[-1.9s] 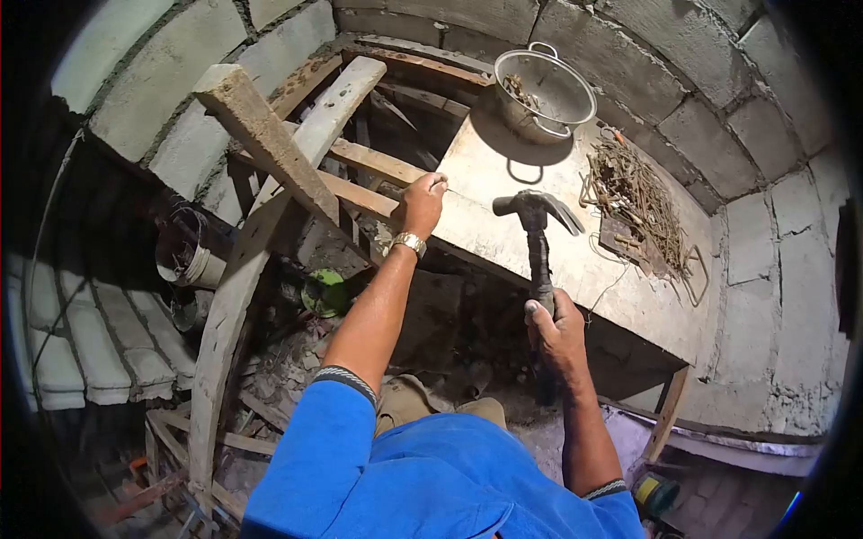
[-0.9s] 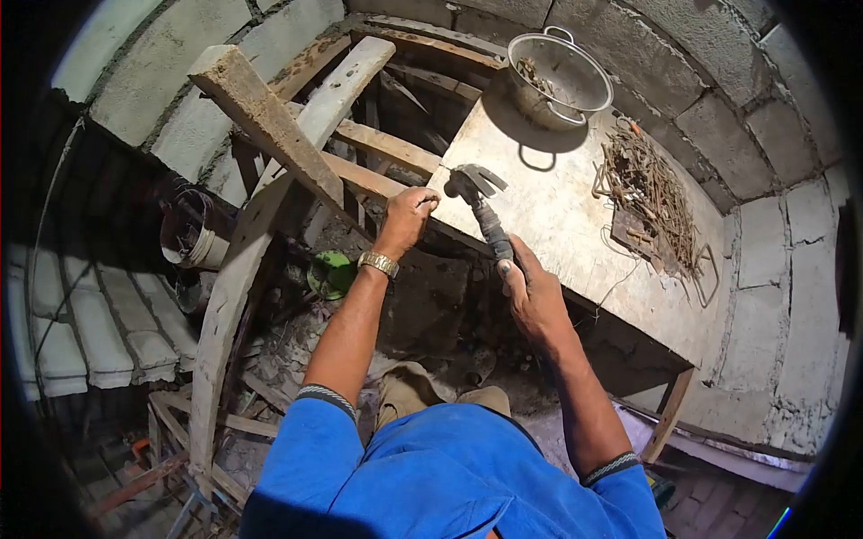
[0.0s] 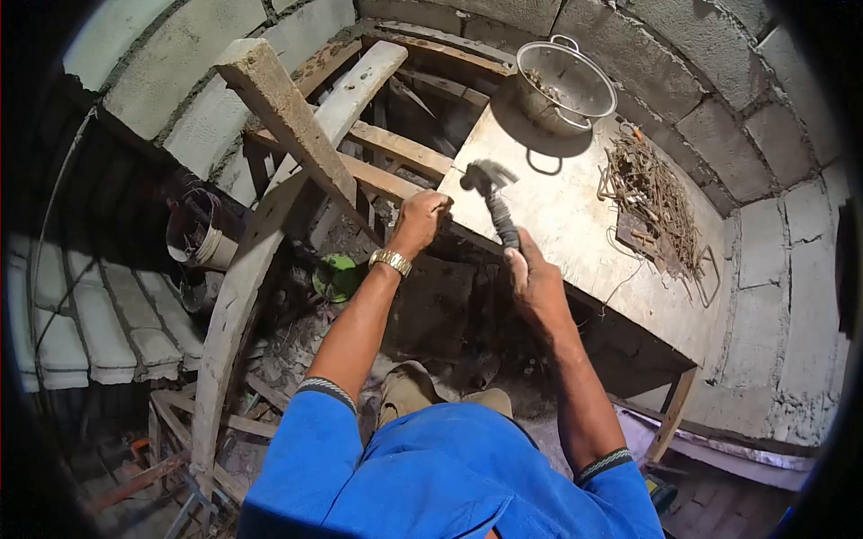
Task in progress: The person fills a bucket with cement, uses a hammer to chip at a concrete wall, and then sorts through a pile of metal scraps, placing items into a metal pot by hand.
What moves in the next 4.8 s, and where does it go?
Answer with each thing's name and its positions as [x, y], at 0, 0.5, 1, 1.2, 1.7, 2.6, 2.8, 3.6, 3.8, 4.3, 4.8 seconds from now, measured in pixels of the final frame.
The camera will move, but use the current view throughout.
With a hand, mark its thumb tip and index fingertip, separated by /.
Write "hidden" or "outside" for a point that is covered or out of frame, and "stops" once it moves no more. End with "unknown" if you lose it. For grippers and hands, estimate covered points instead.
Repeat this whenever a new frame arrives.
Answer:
claw hammer with wrapped handle: [503, 222] [501, 219] [522, 206] [492, 228] [489, 231] [476, 211] [482, 178] [493, 235] [564, 250] [644, 293] [653, 294]
left hand: [439, 208]/[445, 200] [445, 207]/[446, 203] [439, 181]/[428, 182] [441, 183]/[426, 192] [441, 182]/[427, 191] [424, 184]/[427, 180] [434, 182]/[429, 183] [433, 179]/[431, 182] [435, 181]/[431, 181] [564, 205]/[562, 185] [582, 228]/[576, 194]
right hand: [510, 253]/[518, 230] [509, 252]/[516, 227] [527, 250]/[536, 221] [502, 260]/[512, 235] [501, 255]/[510, 235] [495, 230]/[502, 213] [501, 212]/[506, 184] [505, 261]/[512, 241] [572, 281]/[573, 265] [657, 318]/[658, 305] [693, 278]/[693, 271]

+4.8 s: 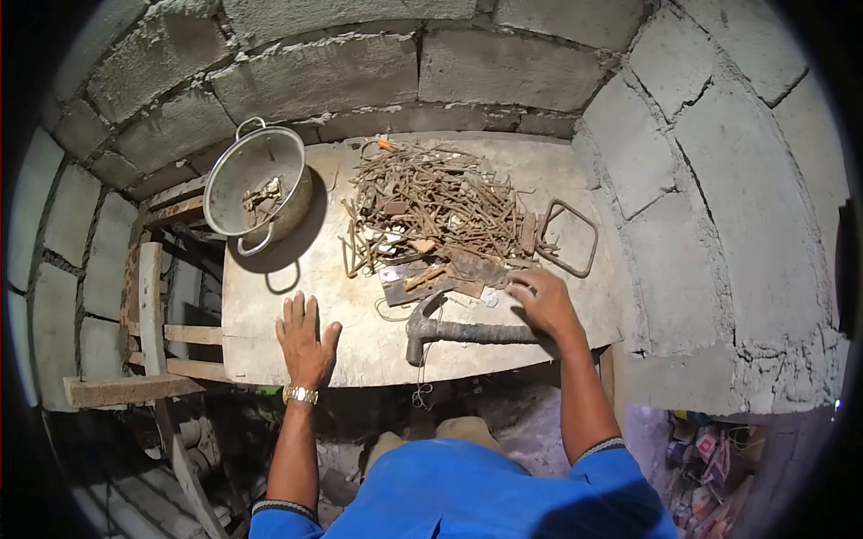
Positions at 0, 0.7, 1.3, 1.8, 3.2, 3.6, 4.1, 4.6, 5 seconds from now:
small flat tan scrap: hidden hidden hidden hidden [379, 277] [382, 292] [256, 202] hidden hidden
left hand: [335, 329]/[311, 300] [334, 327]/[311, 299] [328, 329]/[307, 303] [328, 324]/[310, 300] [379, 281]/[375, 268] [377, 294]/[377, 290] [242, 213]/[238, 207] [230, 266]/[214, 270] [255, 272]/[237, 268]
right hand: [511, 291]/[513, 277] [454, 215]/[468, 180] [468, 262]/[475, 254] [466, 169]/[466, 159] [386, 290]/[384, 270] [387, 293]/[386, 294] [409, 242]/[405, 244] [404, 174]/[415, 150] [418, 216]/[414, 188]

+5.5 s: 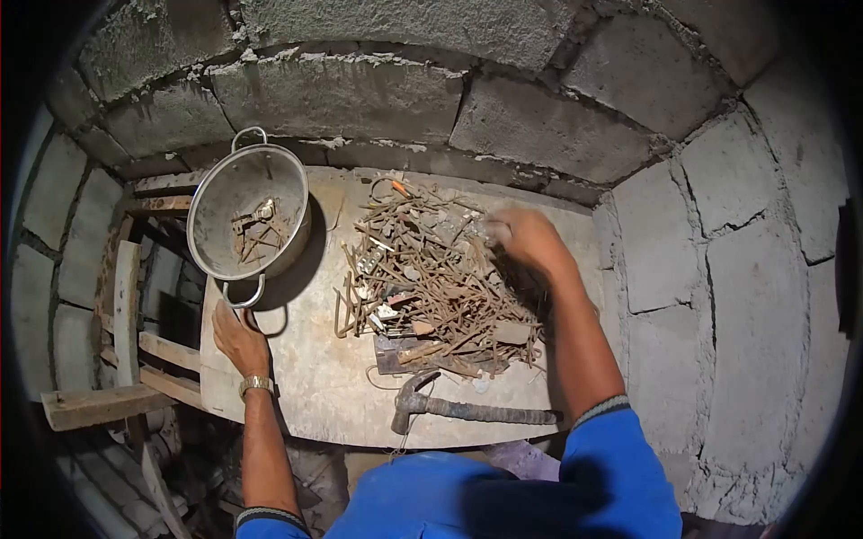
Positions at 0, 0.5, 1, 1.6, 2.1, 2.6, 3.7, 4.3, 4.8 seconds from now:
two-handled metal pot: [249, 216] [249, 216] [249, 216] [249, 216] [249, 216] [249, 216] [249, 216] [242, 244] [245, 367]
small nail: hidden hidden hidden hidden hidden hidden [459, 207] [470, 325] [289, 383]
left hand: [242, 313]/[223, 301] [244, 313]/[224, 302] [246, 313]/[223, 300] [247, 314]/[223, 300] [248, 313]/[224, 299] [247, 312]/[225, 300] [243, 310]/[223, 303] [198, 294]/[202, 287] [194, 402]/[181, 385]
right hand: [489, 236]/[487, 218] [421, 251]/[415, 228] [464, 250]/[466, 242] [398, 240]/[399, 223] [413, 326]/[416, 310] [438, 215]/[446, 211] [464, 212]/[466, 205] [477, 330]/[481, 328] [297, 387]/[299, 377]

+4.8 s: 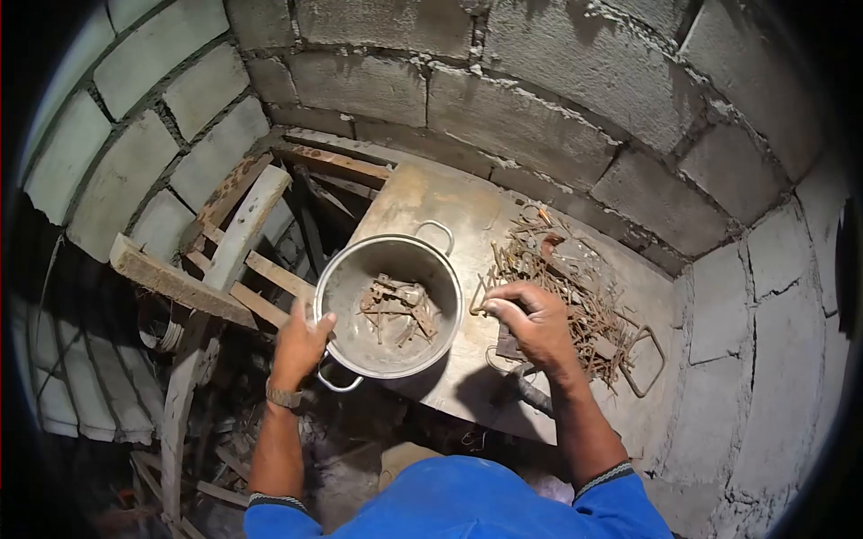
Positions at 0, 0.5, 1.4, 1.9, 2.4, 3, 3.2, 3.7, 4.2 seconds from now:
claw hammer with wrapped handle: [531, 395] [531, 395] [555, 408] [573, 275] [475, 187] [421, 182] [420, 176] [419, 181] [419, 173]
small nail: [483, 303] [432, 268] [384, 182] [384, 177] [395, 170] [392, 170] stops
left hand: [325, 316]/[314, 298] [424, 279]/[433, 256] [382, 188]/[384, 183] [383, 180]/[383, 179] [396, 173]/[395, 171] [392, 177]/[394, 171] [393, 178]/[393, 172] [379, 170]/[381, 166] [379, 172]/[382, 167]
right hand: [492, 306]/[491, 302] [434, 270]/[437, 277] [566, 419]/[579, 408] [569, 284]/[558, 294] [465, 215]/[476, 198] [428, 199]/[434, 179] [426, 194]/[431, 174] stops

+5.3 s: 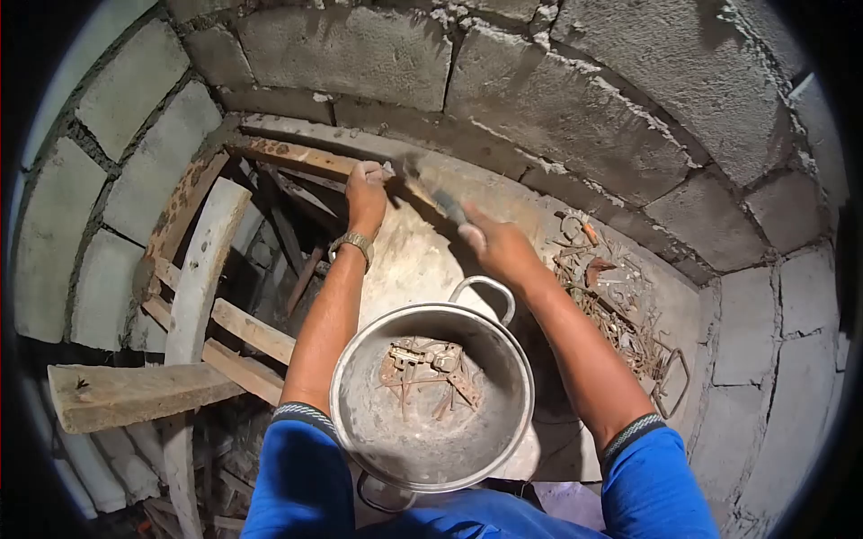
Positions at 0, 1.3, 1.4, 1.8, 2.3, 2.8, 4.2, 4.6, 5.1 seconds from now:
claw hammer with wrapped handle: [449, 206] [488, 265] stops
flat rusty metal strip: hidden hidden hidden hidden hidden hidden hidden [593, 281] [642, 282]
left hand: [373, 175]/[378, 168] [315, 287]/[316, 181] [495, 375]/[460, 243] [633, 473]/[616, 430] [657, 436]/[643, 409] [637, 424]/[646, 398] [220, 414]/[212, 394] [281, 349]/[251, 336] [296, 355]/[271, 336]
right hand: [468, 226]/[468, 195] [646, 301]/[659, 288] [649, 304]/[661, 290] [675, 303]/[688, 291] [685, 300]/[699, 289] [679, 305]/[691, 294] [622, 313]/[630, 298] [637, 315]/[640, 306] [665, 313]/[670, 310]

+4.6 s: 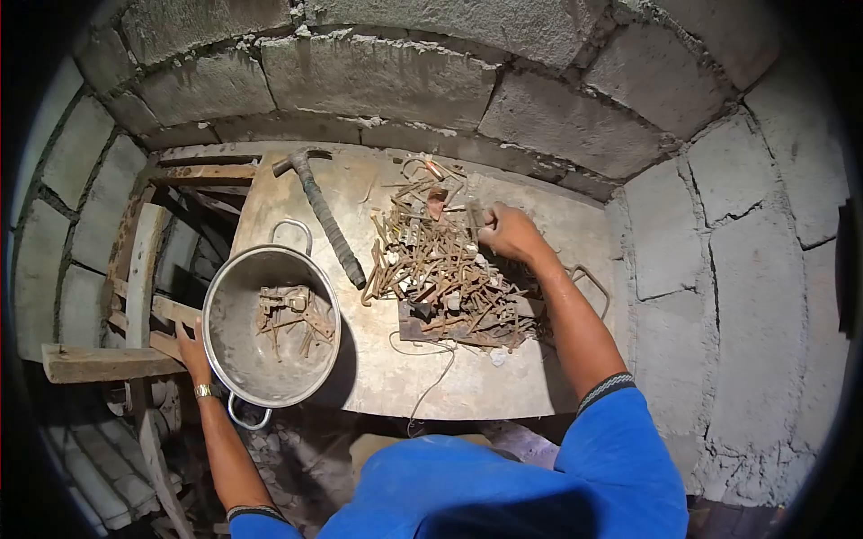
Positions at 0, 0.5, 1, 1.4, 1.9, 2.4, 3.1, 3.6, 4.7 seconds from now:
flat rusty metal strip: [475, 220] [528, 209] [563, 213] [252, 281] [264, 335] stops
curved orange-brown metal scrap: [437, 202] [437, 202] [437, 202] [437, 202] [431, 199] [274, 277] [286, 356] stops
bunch of rusty nails and wire: hidden hidden hidden hidden hidden hidden [409, 250] [415, 257] [390, 222]
left hand: [197, 322]/[179, 318] [215, 329]/[197, 318] [219, 329]/[198, 317] [215, 331]/[194, 318] [214, 332]/[188, 319] unknown
right hand: [484, 231]/[492, 223] [526, 224]/[535, 222] [565, 222]/[571, 224] [306, 316]/[313, 300] [437, 203]/[436, 198] [312, 223]/[317, 200] [391, 274]/[405, 230] [413, 262]/[411, 235] [399, 201]/[396, 172]

